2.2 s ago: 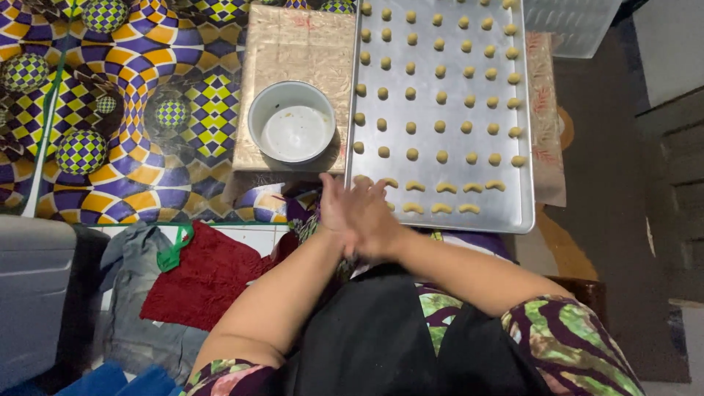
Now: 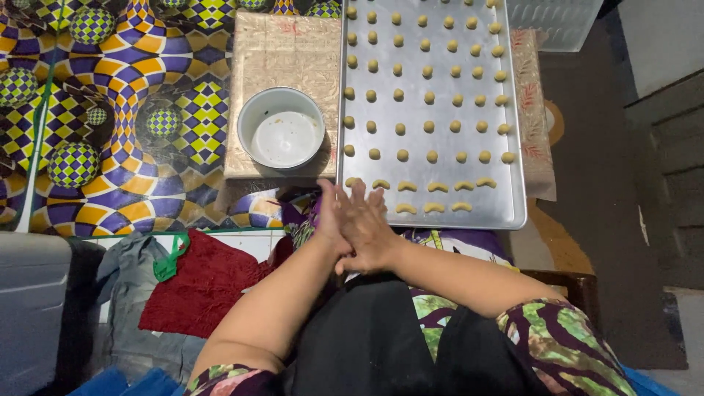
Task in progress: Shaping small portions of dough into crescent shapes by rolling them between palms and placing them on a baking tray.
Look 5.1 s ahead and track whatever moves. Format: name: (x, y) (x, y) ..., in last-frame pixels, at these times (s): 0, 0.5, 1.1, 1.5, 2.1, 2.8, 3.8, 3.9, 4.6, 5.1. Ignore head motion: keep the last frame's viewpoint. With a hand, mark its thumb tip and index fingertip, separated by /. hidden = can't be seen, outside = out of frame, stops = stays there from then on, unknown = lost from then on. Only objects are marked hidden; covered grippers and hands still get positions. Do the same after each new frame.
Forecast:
left hand: (315, 176)/(362, 180) (315, 185)/(367, 183) (339, 186)/(394, 194) (337, 199)/(373, 182) (319, 189)/(368, 186) (329, 195)/(380, 198) (320, 188)/(364, 186) (311, 189)/(371, 180) (321, 185)/(363, 185) (304, 191)/(354, 192)
right hand: (334, 277)/(331, 204) (347, 223)/(359, 170) (348, 198)/(370, 159) (347, 218)/(371, 160) (335, 269)/(341, 194) (339, 232)/(360, 168) (338, 273)/(334, 205) (345, 236)/(356, 174) (333, 277)/(338, 196) (341, 261)/(339, 196)

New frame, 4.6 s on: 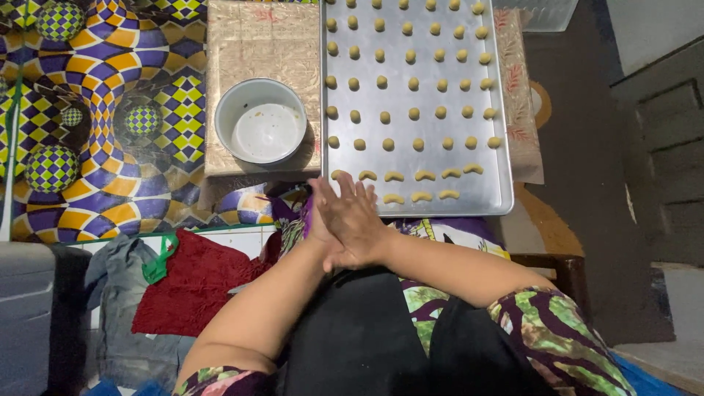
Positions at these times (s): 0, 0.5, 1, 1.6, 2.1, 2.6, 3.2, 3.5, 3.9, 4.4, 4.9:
dough crescent: hidden hidden hidden hidden hidden hidden (346, 213) (354, 214) (406, 202) (453, 190) (454, 207)
left hand: (304, 177)/(347, 175) (287, 184)/(339, 182) (292, 181)/(343, 167) (312, 197)/(341, 164) (301, 186)/(338, 169) (303, 187)/(349, 167) (297, 179)/(350, 170) (310, 181)/(347, 174) (365, 181)/(367, 176) (374, 183)/(358, 164) (359, 195)/(342, 170)
right hand: (322, 270)/(322, 187) (330, 253)/(323, 187) (330, 227)/(341, 162) (338, 260)/(338, 177) (327, 225)/(335, 170) (343, 218)/(357, 148) (349, 215)/(357, 163) (353, 221)/(351, 209) (370, 218)/(367, 218) (449, 197)/(448, 188) (456, 213)/(454, 207)

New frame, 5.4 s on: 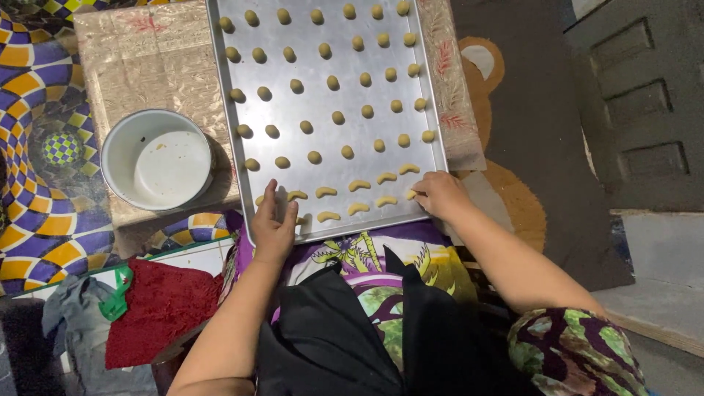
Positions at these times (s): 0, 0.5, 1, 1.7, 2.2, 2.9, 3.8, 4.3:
dough crescent: (408, 168) (406, 170) (423, 169) (422, 169) (421, 170) (407, 174) stops
left hand: (296, 205)/(274, 180) (298, 205)/(276, 182) (297, 205)/(275, 183) (298, 205)/(277, 182) (297, 205)/(277, 183) (297, 205)/(277, 183) (280, 194)/(264, 175) (324, 178)/(348, 174)
right hand: (417, 200)/(415, 190) (411, 175)/(408, 164) (428, 175)/(426, 164) (396, 185)/(395, 167) (427, 174)/(427, 167) (411, 179)/(408, 167) (415, 198)/(412, 191) (328, 213)/(323, 206)

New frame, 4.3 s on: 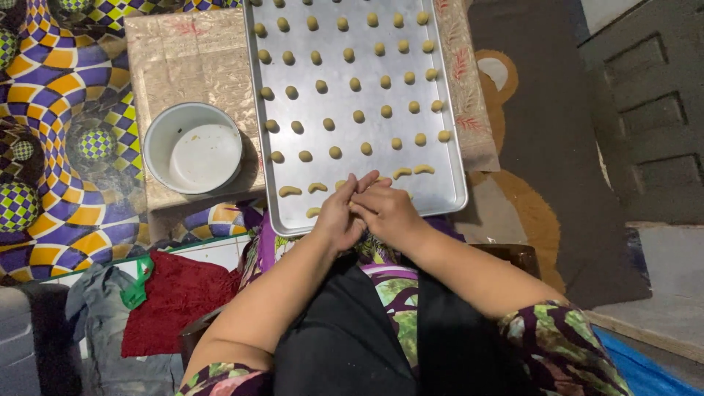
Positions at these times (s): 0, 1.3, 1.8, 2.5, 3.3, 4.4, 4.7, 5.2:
left hand: (348, 174)/(370, 172) (318, 169)/(373, 170) (323, 178)/(376, 182) (308, 183)/(357, 158) (307, 172)/(368, 146) (376, 176)/(375, 161) (398, 191)/(386, 168) (405, 190)/(399, 178)
right hand: (351, 206)/(347, 198) (335, 260)/(344, 180) (339, 212)/(362, 151) (343, 195)/(368, 147) (340, 213)/(365, 151) (386, 212)/(381, 205) (450, 179)/(449, 170) (444, 181)/(446, 173)

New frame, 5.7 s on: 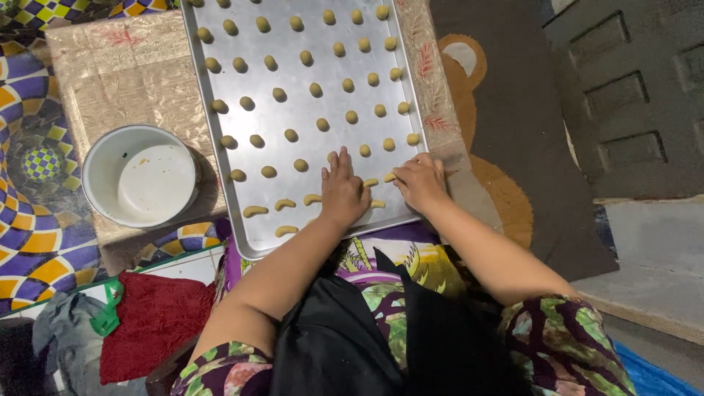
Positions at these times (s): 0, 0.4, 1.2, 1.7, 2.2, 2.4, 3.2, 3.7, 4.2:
dough crescent: (412, 172) (413, 173) (384, 192) (385, 195) (412, 173) (412, 175) (418, 175) stops
left hand: (366, 190)/(359, 189) (365, 200)/(354, 187) (378, 192)/(386, 189) (382, 193)/(383, 189) (343, 186)/(336, 170) (346, 194)/(339, 178) (340, 208)/(340, 190) (346, 196)/(342, 196) (335, 203)/(335, 187)
right hand: (394, 182)/(392, 173) (417, 179)/(412, 162) (385, 197)/(382, 188) (389, 196)/(384, 190) (415, 175)/(413, 167) (414, 177)/(412, 170) (397, 185)/(396, 176) (369, 193)/(366, 183) (369, 196)/(372, 182)

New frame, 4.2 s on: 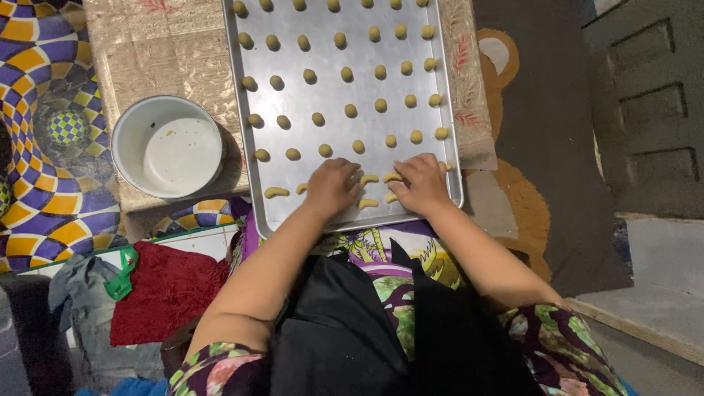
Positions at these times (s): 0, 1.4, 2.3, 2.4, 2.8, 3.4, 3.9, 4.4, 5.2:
dough crescent: (448, 167) (433, 165) stops
left hand: (356, 186)/(356, 170) (274, 195)/(268, 183) (284, 196)/(276, 179) (284, 196)/(276, 180) (276, 194)/(267, 178) (274, 194)/(267, 177) (275, 197)/(270, 178) (278, 197)/(272, 180) (295, 182)/(271, 153)
right hand: (390, 183)/(395, 169) (439, 168)/(438, 164) (382, 176)/(383, 165) (380, 173)/(382, 164) (359, 183)/(361, 168) (331, 187)/(335, 173) (348, 185)/(345, 168) (416, 174)/(413, 166) (429, 140)/(426, 131)

